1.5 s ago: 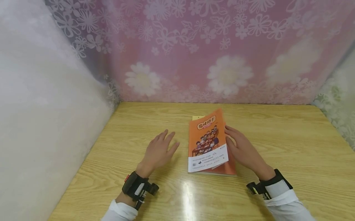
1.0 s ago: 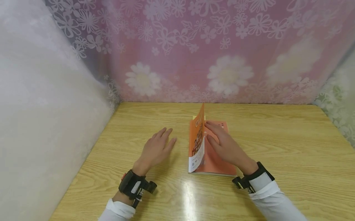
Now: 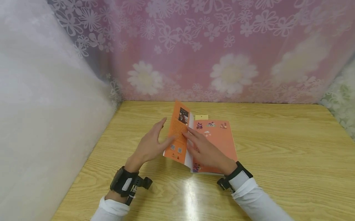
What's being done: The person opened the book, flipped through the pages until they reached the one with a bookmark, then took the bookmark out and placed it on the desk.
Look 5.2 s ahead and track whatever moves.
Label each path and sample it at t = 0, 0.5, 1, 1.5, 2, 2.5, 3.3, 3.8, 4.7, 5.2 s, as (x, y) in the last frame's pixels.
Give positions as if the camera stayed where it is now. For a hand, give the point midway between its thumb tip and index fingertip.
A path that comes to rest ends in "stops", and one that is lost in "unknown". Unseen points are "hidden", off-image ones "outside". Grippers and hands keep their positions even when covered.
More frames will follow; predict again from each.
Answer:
left hand: (173, 127) (165, 138) (173, 145) (174, 147) (183, 137) (199, 146) (210, 155) (214, 157) (209, 152) (196, 145)
right hand: (188, 139) (197, 141) (207, 144) (212, 145) (220, 144) (227, 153) (229, 158) (228, 153) (224, 145) (224, 147)

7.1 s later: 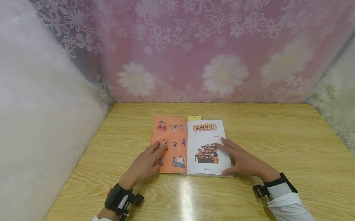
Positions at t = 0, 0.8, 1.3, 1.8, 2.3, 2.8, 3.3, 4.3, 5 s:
left hand: (166, 153) (177, 157) (192, 159) (192, 156) (185, 154) (177, 154) (168, 153) (174, 159) (188, 159)
right hand: (220, 158) (219, 156) (216, 152) (216, 152) (220, 152) (221, 156) (222, 155) (224, 159) (222, 157)

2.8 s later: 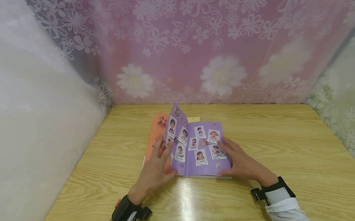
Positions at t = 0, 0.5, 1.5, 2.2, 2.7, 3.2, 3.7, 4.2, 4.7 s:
left hand: (176, 156) (167, 155) (173, 161) (187, 161) (193, 161) (186, 158) (174, 152) (168, 149) (172, 155)

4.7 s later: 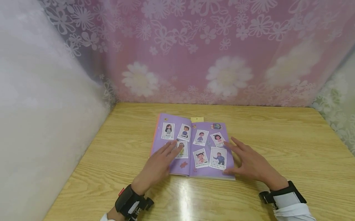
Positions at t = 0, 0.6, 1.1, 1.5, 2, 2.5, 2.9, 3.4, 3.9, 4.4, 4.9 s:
left hand: (176, 155) (177, 159) (177, 161) (177, 161) (179, 161) (191, 170) (193, 170) (191, 171) (187, 159) (173, 148) (179, 154)

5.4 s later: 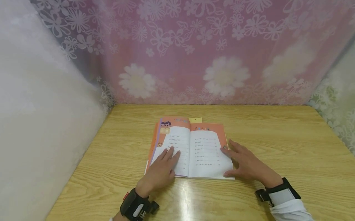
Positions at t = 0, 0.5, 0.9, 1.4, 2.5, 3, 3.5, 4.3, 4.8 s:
left hand: (178, 160) (183, 163) (194, 165) (193, 162) (176, 151) (169, 147) (179, 154) (189, 162) (196, 168)
right hand: (225, 161) (222, 160) (221, 156) (220, 155) (223, 157) (223, 161) (225, 162) (223, 161) (223, 159)

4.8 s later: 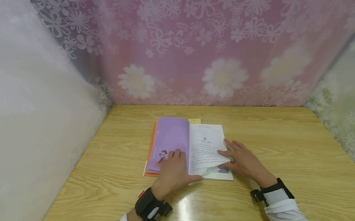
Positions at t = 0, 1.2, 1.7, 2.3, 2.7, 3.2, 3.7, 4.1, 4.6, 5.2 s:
left hand: (195, 168) (186, 157) (173, 149) (174, 152) (179, 158) (179, 161) (189, 163) (195, 164) (191, 158) (176, 149)
right hand: (221, 159) (223, 153) (224, 158) (224, 160) (224, 162) (223, 162) (221, 158) (220, 155) (223, 151) (222, 157)

